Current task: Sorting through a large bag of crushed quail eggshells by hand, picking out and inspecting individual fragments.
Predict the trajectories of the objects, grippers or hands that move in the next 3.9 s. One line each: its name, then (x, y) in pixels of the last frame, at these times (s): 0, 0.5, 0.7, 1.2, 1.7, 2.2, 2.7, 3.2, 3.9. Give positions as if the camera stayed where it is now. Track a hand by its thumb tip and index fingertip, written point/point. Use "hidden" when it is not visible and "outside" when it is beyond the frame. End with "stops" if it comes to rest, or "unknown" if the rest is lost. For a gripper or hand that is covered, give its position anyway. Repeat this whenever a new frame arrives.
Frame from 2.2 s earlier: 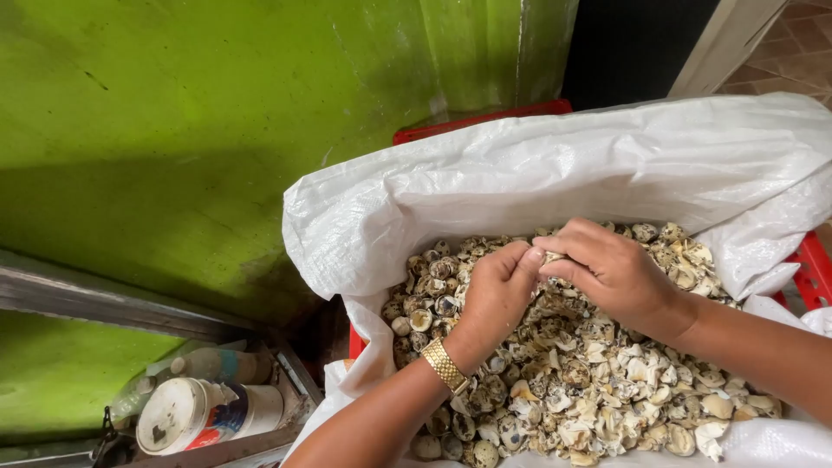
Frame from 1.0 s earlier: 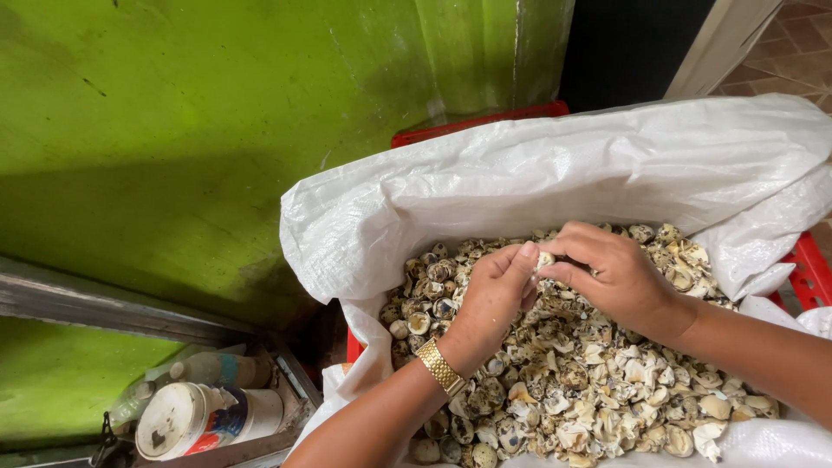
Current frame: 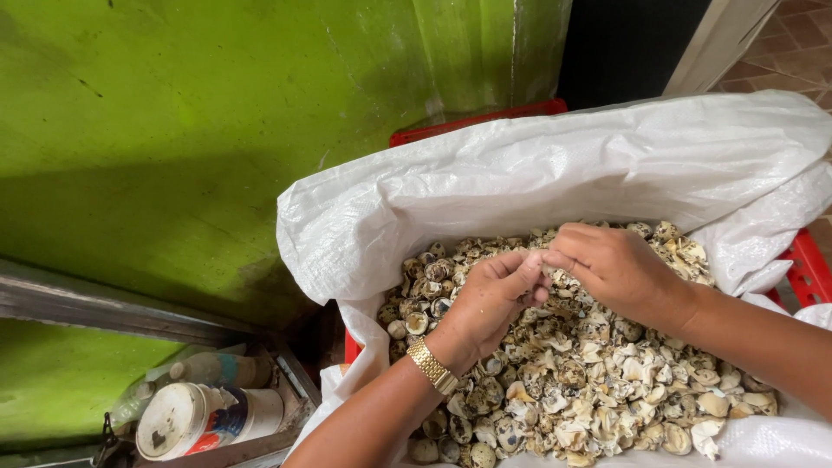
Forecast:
quail eggshell fragment: (542, 260) (537, 268) (544, 263) (539, 258) (539, 255) (555, 267) (549, 266) (536, 256) (556, 242)
left hand: (541, 256)/(552, 261) (530, 249)/(550, 270) (525, 235)/(561, 267) (555, 265)/(546, 258) (536, 248)/(537, 263) (548, 254)/(554, 278) (546, 249)/(558, 273) (545, 252)/(536, 270) (515, 237)/(548, 246)
right hand: (550, 253)/(559, 272) (539, 273)/(530, 263) (549, 258)/(554, 260) (543, 257)/(546, 263) (542, 256)/(540, 256) (551, 242)/(573, 275) (548, 252)/(553, 269) (552, 259)/(546, 260) (564, 243)/(546, 237)

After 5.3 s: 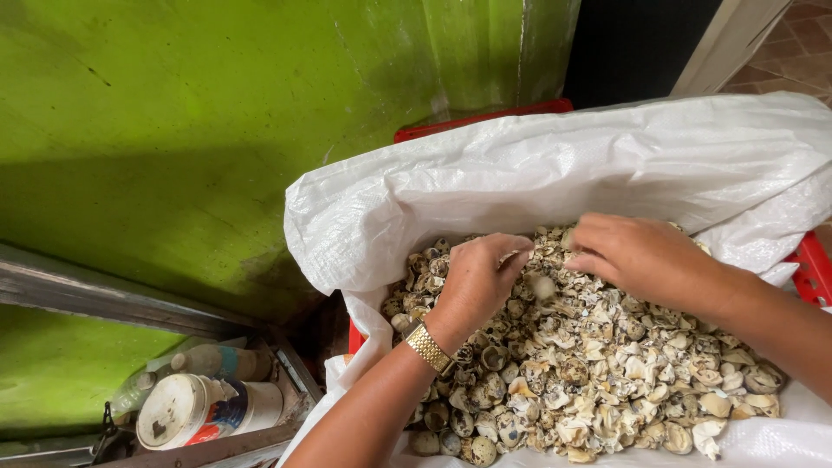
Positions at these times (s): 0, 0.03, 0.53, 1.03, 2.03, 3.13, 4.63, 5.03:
quail eggshell fragment: hidden hidden hidden (577, 266) (571, 245) (544, 241) stops
left hand: (530, 258)/(536, 248) (528, 258)/(536, 251) (542, 341)/(546, 317) (551, 276)/(539, 278) (573, 264)/(583, 231) (539, 242)/(540, 234) (555, 253)/(556, 225) (537, 230)/(541, 250)
right hand: (574, 268)/(586, 273) (579, 271)/(594, 276) (630, 361)/(594, 340) (578, 289)/(558, 286) (563, 251)/(550, 249) (546, 254)/(540, 242) (560, 232)/(552, 236) (542, 259)/(534, 228)

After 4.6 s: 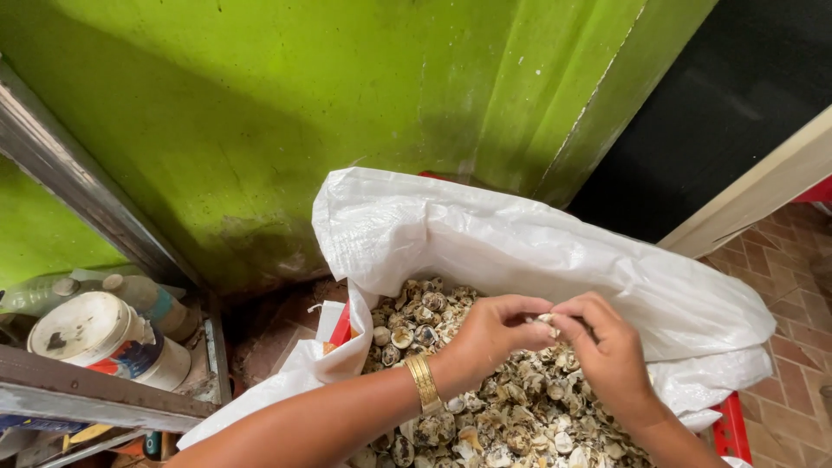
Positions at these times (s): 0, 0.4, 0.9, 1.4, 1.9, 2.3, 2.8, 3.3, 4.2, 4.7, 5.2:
quail eggshell fragment: (547, 324) (546, 320) (547, 322) (562, 334) (553, 330) (545, 323) (526, 300) (516, 304) hidden hidden hidden
quail eggshell fragment: hidden hidden hidden hidden hidden hidden hidden hidden (542, 325) (529, 312) (520, 326)
left hand: (551, 338)/(557, 315) (539, 313)/(536, 331) (557, 322)/(543, 359) (561, 330)/(530, 348) (546, 325)/(551, 329) (556, 337)/(552, 353) (528, 310)/(519, 327) (519, 303)/(528, 323) (559, 347)/(558, 319) (541, 317)/(521, 338) (536, 347)/(521, 349)
right hand: (557, 322)/(548, 323) (534, 338)/(536, 309) (555, 329)/(559, 351) (553, 337)/(554, 350) (550, 333)/(548, 344) (561, 328)/(546, 355) (555, 358)/(552, 362) (519, 402)/(508, 396) (559, 330)/(553, 354) (567, 395)/(589, 395) (567, 410)/(553, 394)

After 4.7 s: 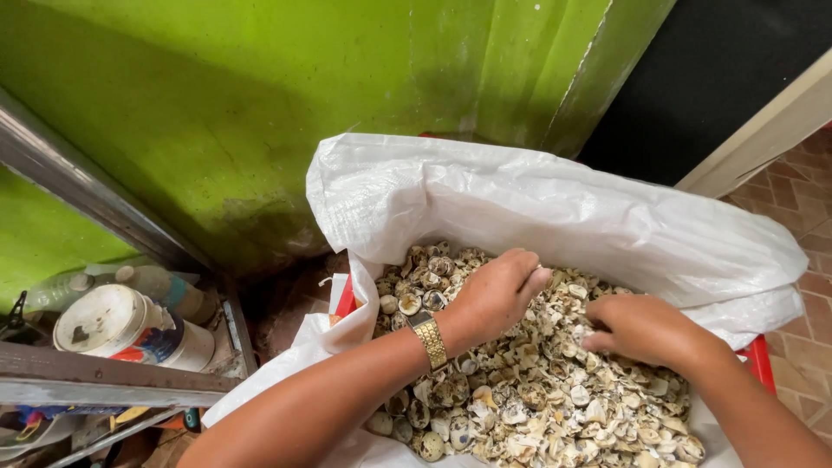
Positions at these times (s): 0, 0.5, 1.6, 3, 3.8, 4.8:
quail eggshell fragment: (538, 268) (529, 283) hidden hidden hidden hidden
left hand: (551, 271)/(531, 294) (548, 303)/(531, 306) (577, 312)/(589, 289) (550, 275)/(560, 266) (572, 281)/(558, 275) (559, 282)/(551, 304)
right hand: (582, 347)/(605, 346) (582, 361)/(567, 347) (567, 273)/(544, 270) (559, 288)/(550, 287) (576, 281)/(558, 290) (573, 280)/(559, 289)

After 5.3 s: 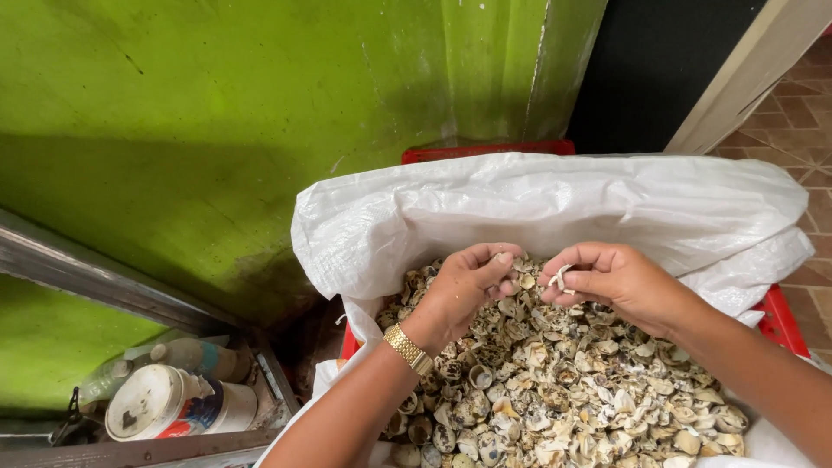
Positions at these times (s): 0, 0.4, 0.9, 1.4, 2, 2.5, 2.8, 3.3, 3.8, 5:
quail eggshell fragment: hidden hidden hidden hidden (548, 284) (536, 285) (505, 264) (493, 261) hidden hidden
left hand: (511, 259)/(522, 253) (507, 250)/(479, 283) (492, 247)/(501, 278) (507, 271)/(523, 272) (559, 301)/(539, 275) (536, 285)/(535, 284) (505, 267)/(514, 255) (507, 270)/(510, 254) (494, 255)/(498, 275) (538, 285)/(522, 289)
right hand: (559, 280)/(542, 278) (557, 284)/(538, 285) (550, 293)/(515, 284) (555, 299)/(537, 301) (556, 271)/(537, 266) (551, 289)/(531, 280) (521, 386)/(511, 348) (571, 313)/(566, 294) (586, 327)/(572, 315) (548, 272)/(538, 283)

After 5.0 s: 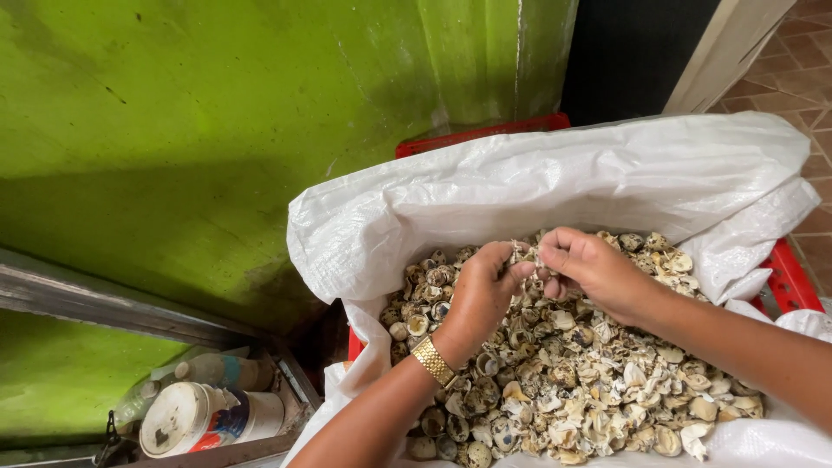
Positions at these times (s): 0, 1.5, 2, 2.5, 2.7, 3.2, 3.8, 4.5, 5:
left hand: (533, 265)/(519, 270) (506, 251)/(514, 246) (536, 265)/(539, 268) (516, 261)/(523, 257) (517, 253)/(542, 264) (513, 254)/(523, 265) (538, 279)/(540, 270) (539, 285)/(540, 288) (522, 254)/(540, 268)
right hand: (543, 250)/(535, 262) (534, 278)/(515, 245) (540, 272)/(534, 279) (534, 275)/(513, 254) (533, 270)/(529, 271) (530, 272)/(511, 249) (537, 266)/(539, 275) (540, 271)/(541, 275) (540, 269)/(531, 271)

